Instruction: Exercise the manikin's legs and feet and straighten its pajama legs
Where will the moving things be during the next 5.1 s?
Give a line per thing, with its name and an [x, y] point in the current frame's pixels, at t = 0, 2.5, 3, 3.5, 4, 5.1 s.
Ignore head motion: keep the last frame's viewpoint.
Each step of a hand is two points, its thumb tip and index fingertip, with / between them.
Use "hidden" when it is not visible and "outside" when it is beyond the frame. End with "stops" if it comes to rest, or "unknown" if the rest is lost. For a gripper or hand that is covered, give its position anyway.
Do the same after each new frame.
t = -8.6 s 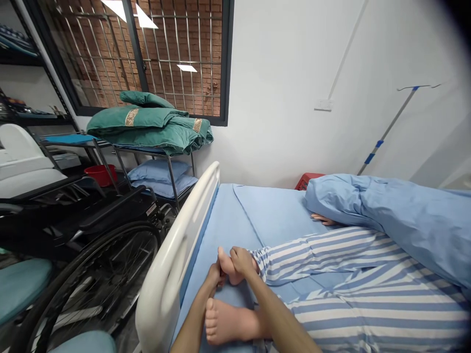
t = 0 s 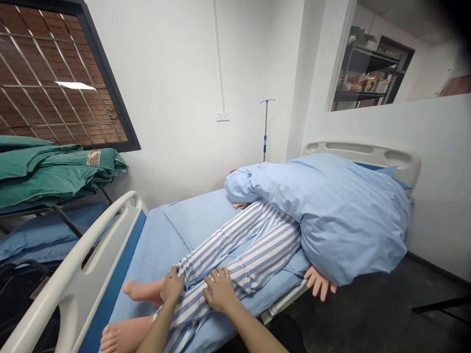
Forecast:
manikin's right leg in striped pajamas: [206, 256] [193, 264] [196, 261] [204, 248] [213, 237] [218, 236]
manikin's left leg in striped pajamas: [210, 294] [204, 298] [205, 298] [227, 307] stops
left hand: [180, 273]/[179, 269] [166, 285]/[165, 275] [172, 272]/[171, 269] [172, 256]/[175, 262] [190, 242]/[192, 247] [234, 213]/[235, 218]
right hand: [204, 290]/[205, 280] [204, 289]/[206, 279] [204, 288]/[206, 280] [181, 248]/[179, 255] [199, 234]/[198, 240] [238, 209]/[239, 213]

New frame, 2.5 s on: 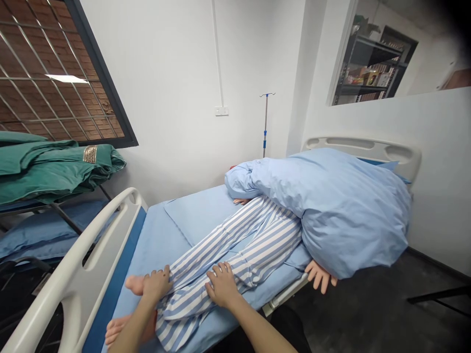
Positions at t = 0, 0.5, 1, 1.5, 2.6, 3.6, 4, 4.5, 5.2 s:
manikin's right leg in striped pajamas: [195, 260] [198, 257] [205, 244] [215, 233] [220, 232] [216, 243] [208, 247] stops
manikin's left leg in striped pajamas: [206, 292] [206, 291] [229, 289] stops
left hand: [168, 281]/[167, 270] [174, 268]/[173, 265] [174, 253]/[176, 258] [191, 238]/[193, 243] [235, 209]/[236, 214] [192, 240]/[194, 246] [172, 260]/[175, 264] [178, 249]/[181, 253] [216, 222]/[218, 225]
right hand: [207, 284]/[208, 275] [206, 283]/[208, 276] [182, 244]/[180, 251] [200, 231]/[199, 236] [239, 205]/[239, 209] [245, 212]/[244, 217] [179, 255]/[179, 262] [189, 240]/[188, 247] [221, 219]/[222, 224]

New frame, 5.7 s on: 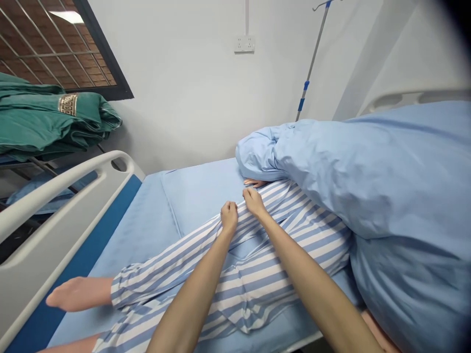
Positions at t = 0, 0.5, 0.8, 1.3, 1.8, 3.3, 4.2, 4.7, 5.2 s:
manikin's right leg in striped pajamas: [199, 248] [199, 248] [215, 235] [198, 250] [201, 247] [195, 246] [190, 247] stops
manikin's left leg in striped pajamas: [224, 304] [224, 304] [224, 304] [224, 304] [224, 304] [224, 304] [189, 301] [204, 296] [196, 303]
left hand: [232, 202]/[236, 208] [248, 202]/[248, 208] [214, 216]/[216, 221] [136, 270]/[138, 278] unknown
right hand: [244, 192]/[243, 200] [267, 187]/[266, 193] [265, 193]/[264, 200] [192, 244]/[192, 254] [133, 263]/[132, 276] [244, 190]/[243, 196] [175, 281]/[176, 296] [136, 315]/[131, 334] [191, 290]/[189, 308]

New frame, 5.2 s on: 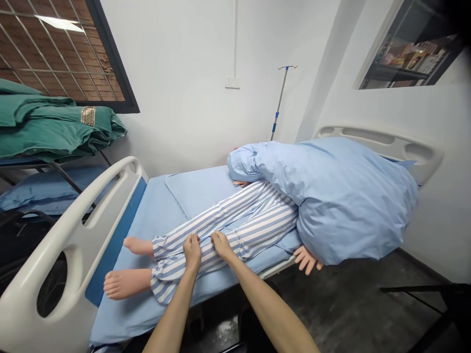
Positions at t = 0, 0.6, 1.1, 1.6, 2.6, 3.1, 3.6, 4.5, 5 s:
manikin's left leg in striped pajamas: [208, 255] [215, 253] [221, 249] [212, 251] [195, 259] [221, 248] [227, 244] [222, 247] [216, 253]
left hand: [197, 236]/[200, 244] [244, 217]/[246, 224] [267, 210]/[268, 216] [232, 221]/[233, 228] [173, 250]/[174, 259] [214, 227]/[216, 235] [253, 215]/[254, 222] [261, 213]/[262, 221] [198, 229]/[201, 237]
right hand: [212, 232]/[212, 240] [251, 214]/[251, 221] [274, 204]/[275, 211] [275, 205]/[276, 211] [192, 236]/[191, 245] [228, 224]/[228, 232] [256, 211]/[256, 218] [275, 202]/[275, 208] [266, 209]/[265, 212]

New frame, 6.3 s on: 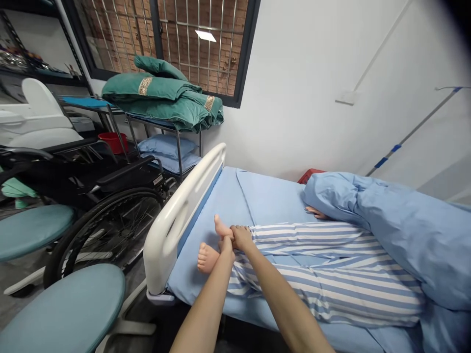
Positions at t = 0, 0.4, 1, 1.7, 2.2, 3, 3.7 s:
manikin's right leg in striped pajamas: [280, 238] [290, 235] [386, 220] [294, 239] [291, 243] [357, 205] [287, 235]
right hand: [233, 239]/[233, 232] [239, 237]/[241, 224] [399, 180]/[393, 156] [244, 240]/[246, 227] [241, 245]/[243, 232] [358, 181]/[347, 164] [240, 237]/[242, 226]

